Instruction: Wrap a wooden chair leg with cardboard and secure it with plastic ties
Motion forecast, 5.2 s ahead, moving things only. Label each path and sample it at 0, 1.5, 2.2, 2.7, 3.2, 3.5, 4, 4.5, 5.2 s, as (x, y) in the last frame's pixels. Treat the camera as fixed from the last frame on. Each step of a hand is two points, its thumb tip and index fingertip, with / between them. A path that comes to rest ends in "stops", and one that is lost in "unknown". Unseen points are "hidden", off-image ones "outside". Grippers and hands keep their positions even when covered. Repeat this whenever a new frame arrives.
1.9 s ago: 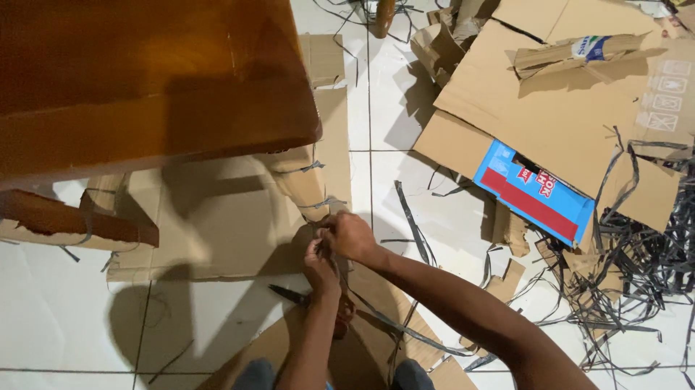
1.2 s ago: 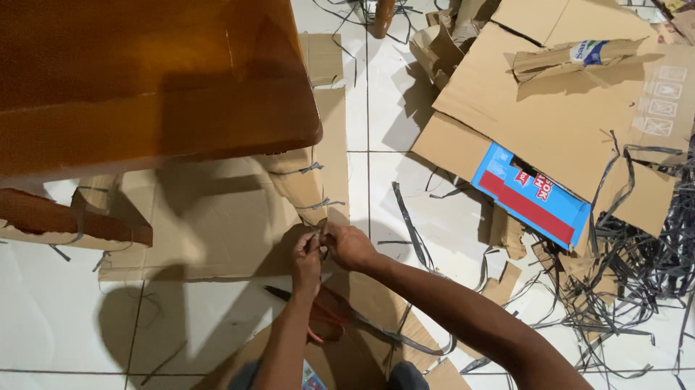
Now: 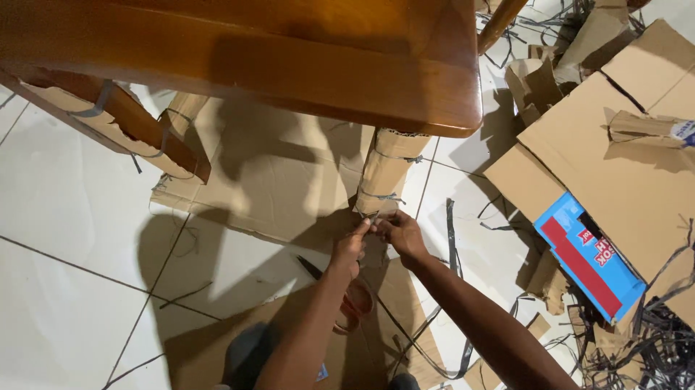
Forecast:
long black plastic tie: (400, 327) (404, 327) (406, 314) (398, 338) (399, 326) (402, 320) (399, 327) (399, 327) (404, 342)
left hand: (368, 221)/(374, 231) (368, 229)/(364, 233) (358, 213)/(357, 227) (366, 232)/(368, 243) (372, 228)/(369, 240) (362, 216)/(364, 226) (361, 213)/(365, 217) (366, 213)/(369, 221) (378, 240)/(383, 250)
right hand: (377, 221)/(378, 218) (382, 217)/(383, 220) (394, 201)/(393, 201) (388, 189)/(383, 187) (390, 194)/(382, 199) (385, 206)/(379, 215) (374, 214)/(383, 225) (380, 217)/(386, 224) (386, 226)/(385, 229)

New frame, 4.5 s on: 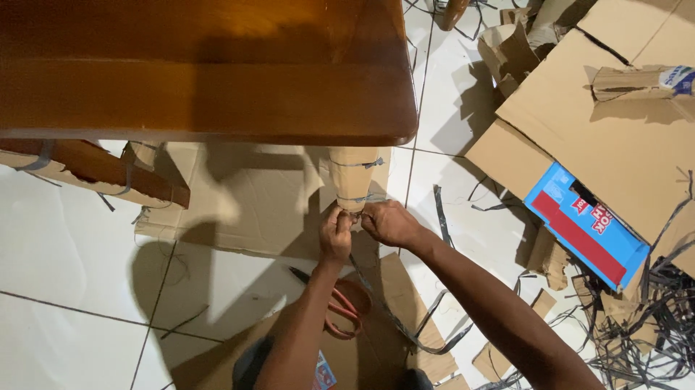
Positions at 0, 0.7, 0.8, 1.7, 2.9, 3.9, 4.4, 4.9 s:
long black plastic tie: (396, 325) (402, 339) (402, 339) (409, 332) (427, 301) (429, 307) stops
left hand: (348, 213)/(353, 220) (363, 240)/(370, 249) (363, 246)/(366, 236) (352, 231)/(352, 226) (357, 215)/(360, 221) (356, 224)/(358, 226) (354, 221)/(353, 216) (352, 221)/(352, 217)
right hand: (363, 216)/(371, 221) (370, 224)/(370, 226) (362, 225)/(360, 227) (365, 220)/(366, 223) (361, 219)/(363, 215) stops

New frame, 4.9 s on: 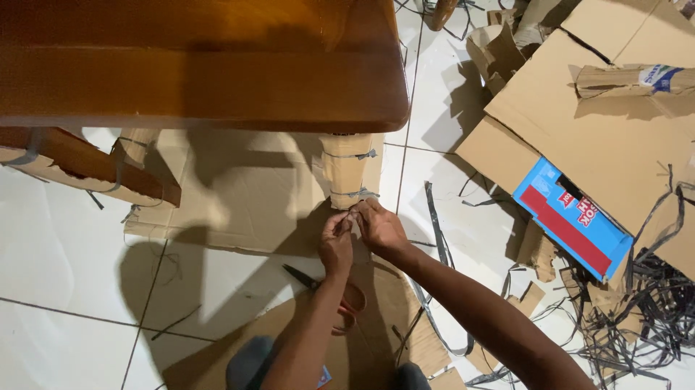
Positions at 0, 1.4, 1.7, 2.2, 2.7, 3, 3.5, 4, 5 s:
red-handled scissors: (328, 296) (328, 296) (328, 296) (328, 296) (328, 296) (328, 296) (328, 296) (328, 296) (326, 325)
long black plastic tie: (424, 303) (395, 309) (396, 313) (395, 314) (393, 315) (390, 313) (405, 317) (383, 287) (373, 287)
left hand: (347, 220)/(348, 216) (349, 216)/(346, 214) (350, 215)/(348, 215) (355, 217)/(356, 217) (358, 213)/(359, 218) (356, 210)/(361, 218) (356, 209)/(359, 217) (351, 230)/(350, 229) (347, 228)/(345, 234)
right hand: (351, 213)/(353, 213) (370, 221)/(371, 223) (371, 224)/(370, 228) (370, 224)/(366, 230) (366, 233)/(362, 233) (368, 236)/(364, 235) (371, 253)/(365, 253) (352, 290)/(348, 278) (345, 328)/(350, 302)

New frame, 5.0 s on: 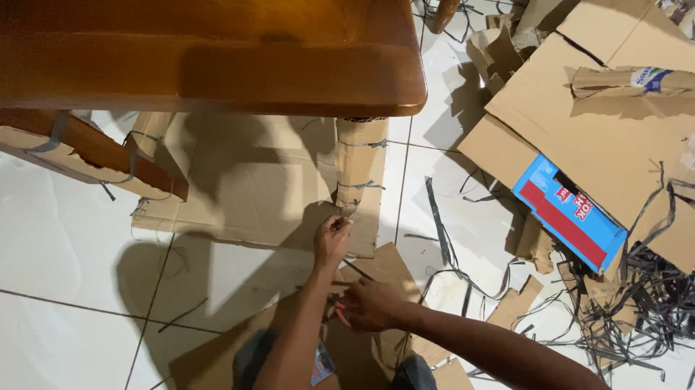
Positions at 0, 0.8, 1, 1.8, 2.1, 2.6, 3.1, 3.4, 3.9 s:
red-handled scissors: (335, 308) (393, 263) (389, 248) (384, 232) (384, 232) (381, 238) (403, 228) (425, 223) (456, 252)
long black plastic tie: (375, 280) (380, 263) (382, 256) (407, 257) (410, 258) (413, 266) (416, 266) (434, 267) (443, 234)
left hand: (349, 222)/(348, 229) (348, 219)/(347, 216) (350, 219)/(348, 217) (349, 222)/(348, 223) (351, 225)/(347, 223) (350, 236)/(349, 240) (368, 234)/(367, 238) (387, 240)/(384, 240) (384, 215)/(383, 218)
right hand: (348, 320)/(352, 295) (392, 274)/(386, 272) (391, 260)/(385, 261) (385, 238)/(383, 242) (386, 240)/(385, 244) (383, 245)/(381, 248) (409, 246)/(413, 231) (428, 239)/(433, 219) (440, 269)/(443, 259)

